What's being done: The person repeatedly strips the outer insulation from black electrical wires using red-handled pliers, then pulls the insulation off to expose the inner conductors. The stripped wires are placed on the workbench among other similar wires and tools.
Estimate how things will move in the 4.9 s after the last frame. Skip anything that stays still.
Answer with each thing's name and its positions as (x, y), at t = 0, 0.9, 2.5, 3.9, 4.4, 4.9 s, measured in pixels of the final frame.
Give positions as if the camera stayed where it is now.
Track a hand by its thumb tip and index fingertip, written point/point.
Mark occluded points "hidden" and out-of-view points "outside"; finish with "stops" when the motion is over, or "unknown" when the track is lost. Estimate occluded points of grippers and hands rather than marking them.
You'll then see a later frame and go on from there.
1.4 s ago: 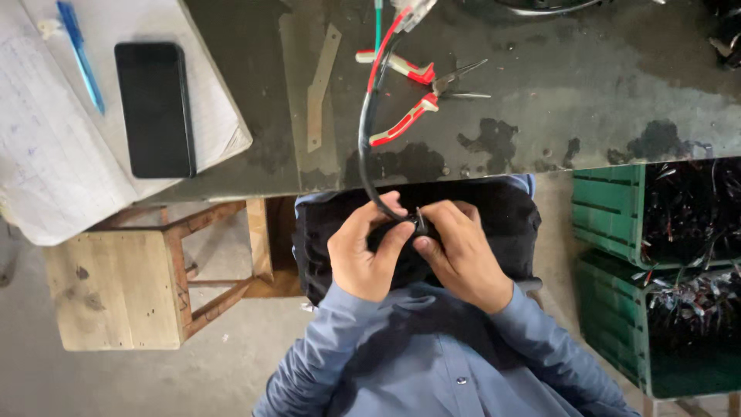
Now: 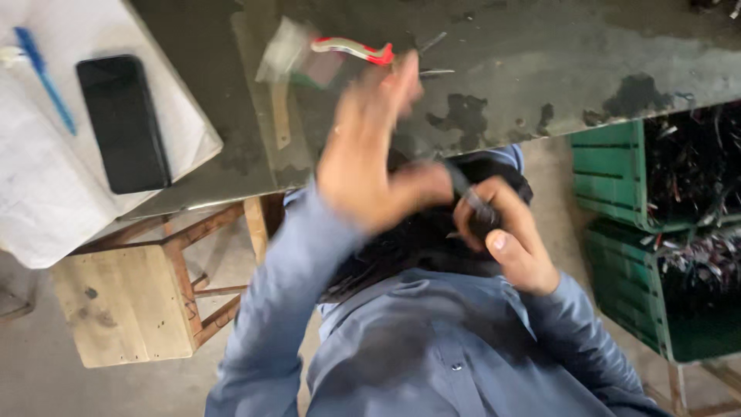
red-handled pliers: (382, 60) (422, 220) (390, 226) (365, 58) stops
black cable with switch and connectors: (446, 171) (372, 162) (357, 151) hidden hidden hidden
left hand: (435, 186)/(399, 94) (430, 231)/(426, 206) (406, 229)/(393, 214) outside unknown
right hand: (471, 221)/(460, 209) (444, 236)/(427, 202) (413, 222)/(423, 198) outside/(328, 383) outside (407, 276)/(411, 267)

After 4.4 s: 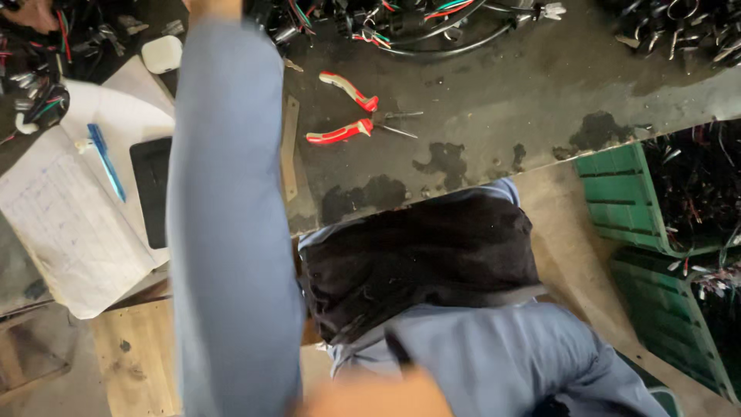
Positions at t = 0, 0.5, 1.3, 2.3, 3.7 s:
black cable with switch and connectors: hidden (327, 7) (375, 163) (312, 170) (309, 213)
right hand: (286, 414)/(277, 399) (380, 268)/(386, 264) (399, 190)/(387, 182) (376, 230)/(375, 200) (387, 232)/(387, 212)

